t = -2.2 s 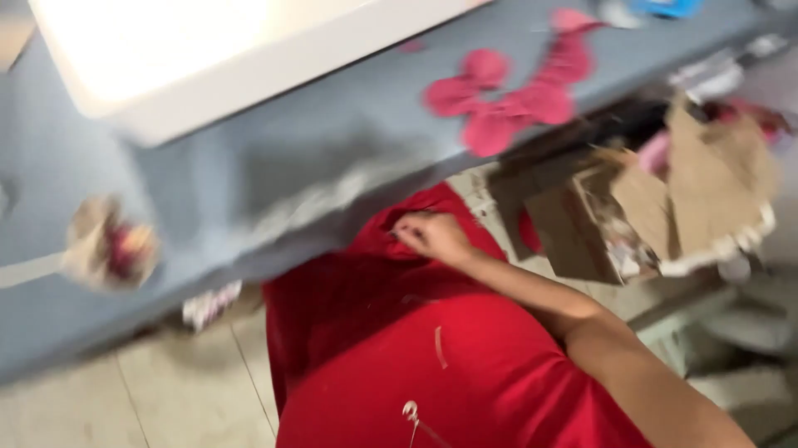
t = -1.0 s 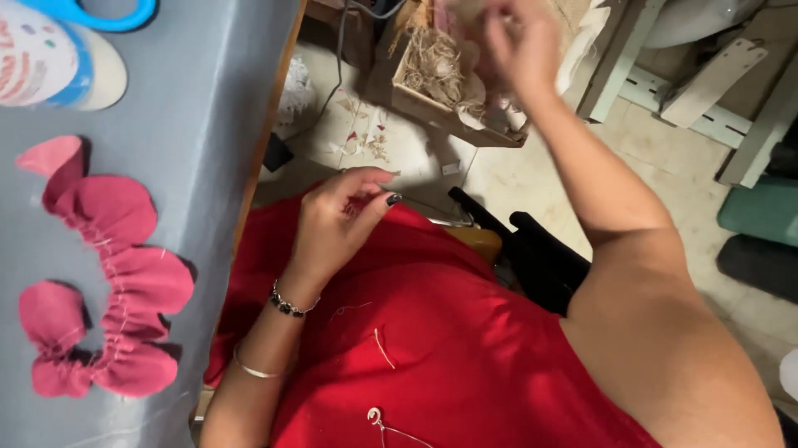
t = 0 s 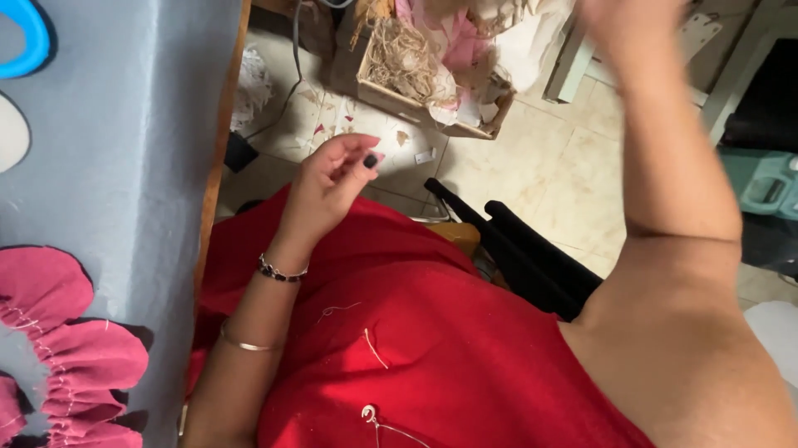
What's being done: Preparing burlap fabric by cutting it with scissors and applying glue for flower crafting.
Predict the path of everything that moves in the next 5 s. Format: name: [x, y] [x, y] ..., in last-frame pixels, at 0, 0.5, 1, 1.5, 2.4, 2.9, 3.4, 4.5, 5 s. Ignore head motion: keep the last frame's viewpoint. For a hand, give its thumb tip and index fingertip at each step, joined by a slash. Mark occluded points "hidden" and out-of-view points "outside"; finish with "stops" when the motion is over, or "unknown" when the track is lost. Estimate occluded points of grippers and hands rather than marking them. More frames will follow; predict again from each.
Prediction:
large burlap sheet: [471, 35] [428, 42] [427, 72] [424, 35] [336, 52] [344, 38] [340, 30] [331, 20] [331, 35]
left hand: [373, 158]/[376, 142] [390, 143]/[386, 125] [405, 159]/[396, 104] [390, 148]/[364, 94] [354, 145]/[326, 104] [348, 134]/[322, 95] [344, 103]/[290, 57] [347, 73]/[275, 24] [346, 78]/[272, 32]
right hand: [493, 20]/[494, 3] [390, 98]/[400, 90] [429, 34]/outside outside unknown

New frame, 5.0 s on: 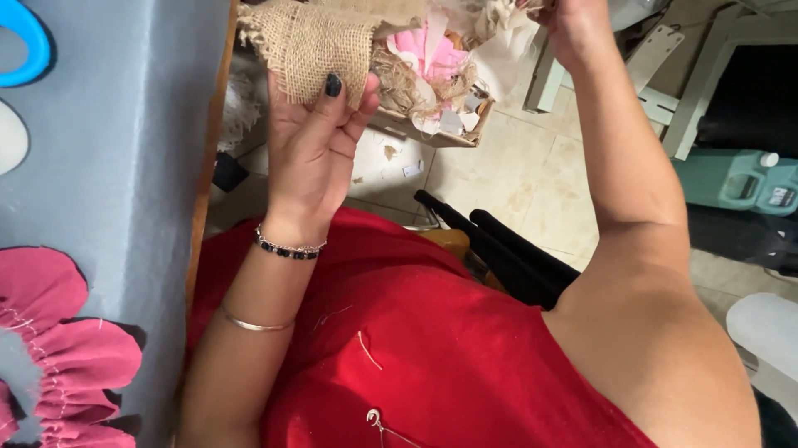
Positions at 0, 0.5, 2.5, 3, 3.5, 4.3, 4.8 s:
large burlap sheet: [322, 44] [321, 59] [328, 70] [336, 71] [343, 73] stops
left hand: [335, 89]/[263, 50] [338, 90]/[286, 58] [344, 101]/[290, 66] [349, 103]/[302, 67] [353, 103]/[310, 62] [354, 110]/[317, 75] [355, 107]/[320, 67]

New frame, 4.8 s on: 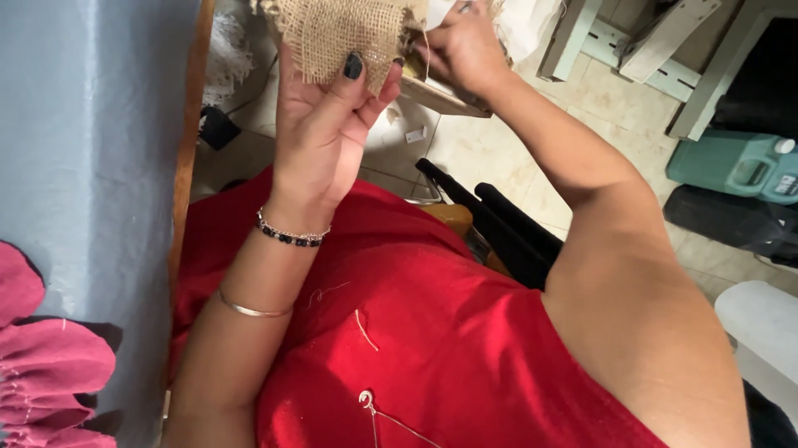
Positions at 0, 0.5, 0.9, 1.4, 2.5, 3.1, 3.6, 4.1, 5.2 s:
large burlap sheet: [343, 35] outside outside [375, 28] stops
small beige fabric strip: hidden outside outside hidden [382, 120] [316, 339] outside outside outside
left hand: [357, 73]/[317, 22] [404, 79]/[409, 6] [400, 97]/[387, 111] [399, 107]/[387, 117] [351, 149]/[360, 124] [285, 407]/[282, 361] outside outside outside
right hand: [421, 41]/[429, 52] outside outside [433, 106]/[431, 97] [472, 59]/[449, 45] [352, 290]/[334, 276] outside outside [317, 438]/[251, 406]

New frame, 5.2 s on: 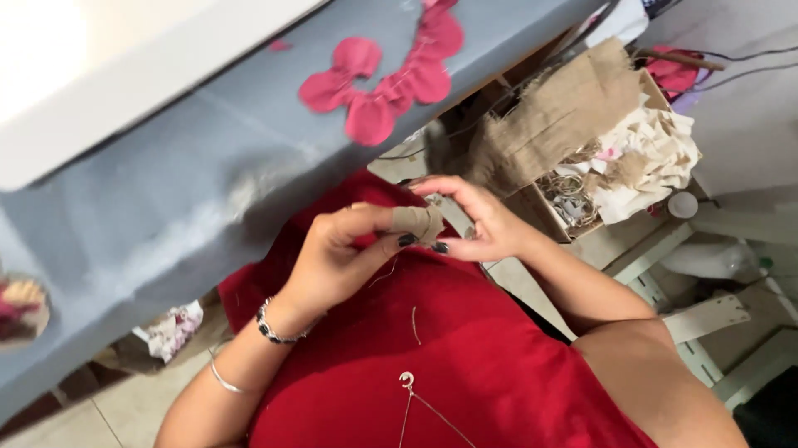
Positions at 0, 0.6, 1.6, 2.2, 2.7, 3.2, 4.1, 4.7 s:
large burlap sheet: [555, 118] [555, 118] [555, 118] [514, 165] [525, 189] [519, 170] [527, 148] [539, 153]
blue-handled scissors: outside outside outside outside outside outside outside [568, 88]
small beige fabric strip: [415, 224] [522, 143] hidden hidden hidden hidden [620, 154] [620, 154]
left hand: [413, 245]/[420, 227] [401, 240]/[413, 218] [451, 209]/[460, 201] [485, 192]/[486, 202] [499, 220]/[482, 190] [509, 160]/[515, 129] [469, 212]/[461, 177] [474, 206]/[457, 178]
right hand: [433, 243]/[418, 190] [516, 162]/[518, 151] [490, 196]/[504, 197] [516, 192]/[516, 189] [534, 206]/[536, 198] [547, 181]/[553, 177] outside unknown

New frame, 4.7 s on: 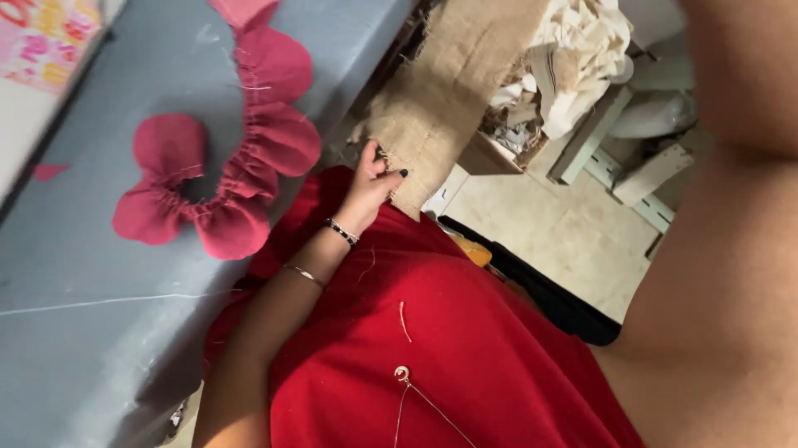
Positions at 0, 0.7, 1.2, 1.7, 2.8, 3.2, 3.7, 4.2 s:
large burlap sheet: [451, 90] [425, 118] [421, 139] [425, 145] [429, 145] [439, 145] [448, 149] [539, 102]
blue-handled scissors: [438, 34] [529, 124] [480, 137] [475, 174] [468, 175] [494, 154] [528, 135] [663, 84]
left hand: [404, 172]/[376, 142] [428, 170]/[421, 146] [416, 163]/[403, 146] [396, 171]/[376, 123] [410, 187]/[402, 150] [402, 137]/[374, 127] [403, 160]/[406, 122] [481, 88]/[482, 59]

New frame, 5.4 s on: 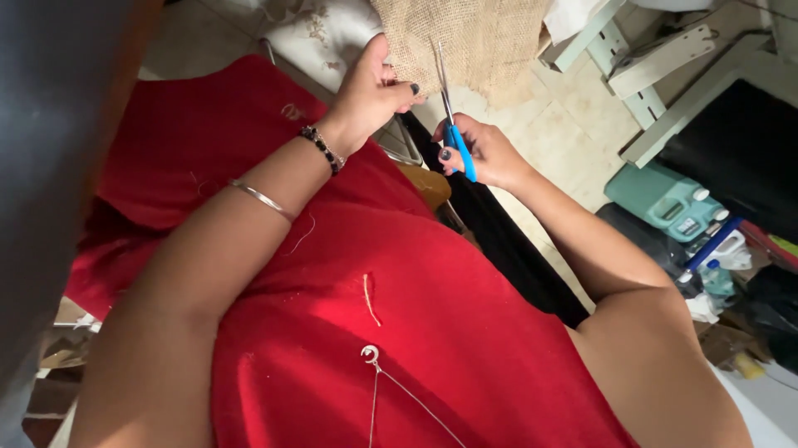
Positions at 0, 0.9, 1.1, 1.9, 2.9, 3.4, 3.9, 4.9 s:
large burlap sheet: [468, 44] [460, 45] [464, 45] [459, 41] [450, 52] [452, 43] [450, 40] [439, 39]
blue-handled scissors: [451, 122] [448, 130] [450, 136] [447, 127] [436, 103] [429, 96] [422, 92] [410, 73]
left hand: [413, 88]/[409, 52] [409, 89]/[410, 50] [424, 77]/[416, 59] [426, 65]/[412, 29] [418, 81]/[409, 49] [406, 85]/[398, 48] [405, 93]/[400, 55] [375, 127]/[389, 80]
right hand: [440, 154]/[439, 142] [436, 159]/[440, 157] [435, 162]/[441, 163] [432, 154]/[438, 154] [423, 133]/[431, 139] [423, 128]/[428, 135] [410, 117]/[421, 127] [401, 114]/[403, 108]

